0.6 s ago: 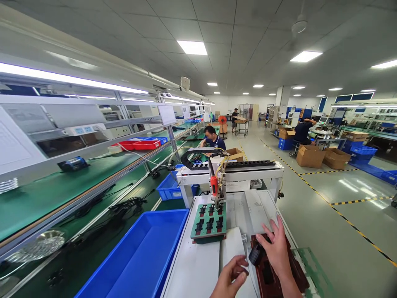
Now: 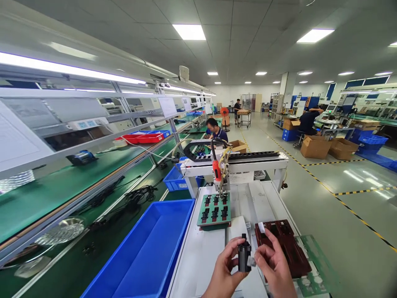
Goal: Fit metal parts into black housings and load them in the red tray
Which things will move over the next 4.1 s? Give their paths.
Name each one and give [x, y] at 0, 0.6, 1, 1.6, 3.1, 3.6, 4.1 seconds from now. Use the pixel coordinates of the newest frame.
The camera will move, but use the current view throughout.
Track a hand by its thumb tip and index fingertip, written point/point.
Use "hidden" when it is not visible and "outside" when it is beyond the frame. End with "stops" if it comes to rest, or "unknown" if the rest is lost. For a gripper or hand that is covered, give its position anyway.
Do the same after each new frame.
black plastic housing: [244, 256] [245, 260] [242, 258] [242, 255] [234, 283] outside outside
black plastic housing: hidden hidden hidden hidden [246, 265] [240, 262] [237, 261]
small silver metal piece: [251, 261] [245, 270] [242, 269] hidden hidden hidden hidden
small silver metal piece: [261, 227] [261, 229] [260, 229] hidden [257, 240] [238, 276] [235, 275]
left hand: [250, 272]/[245, 242] [250, 276]/[247, 245] [248, 275]/[244, 244] [242, 268]/[243, 245] [239, 282]/[241, 255] [234, 280]/[234, 245] [231, 280]/[231, 245]
right hand: [257, 251]/[264, 230] [251, 257]/[263, 233] [248, 256]/[262, 232] [237, 261]/[256, 230] [258, 251]/[259, 240] [243, 267]/[242, 284] [238, 270]/[240, 286]

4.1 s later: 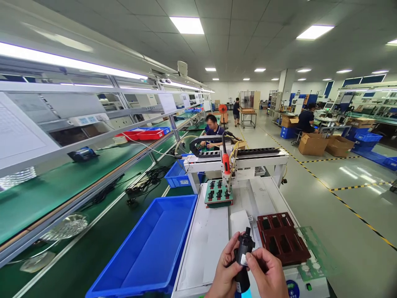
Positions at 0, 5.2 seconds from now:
dark red slotted tray: [283, 238] [278, 229]
left hand: [240, 264]/[238, 234] [266, 247]/[267, 231]

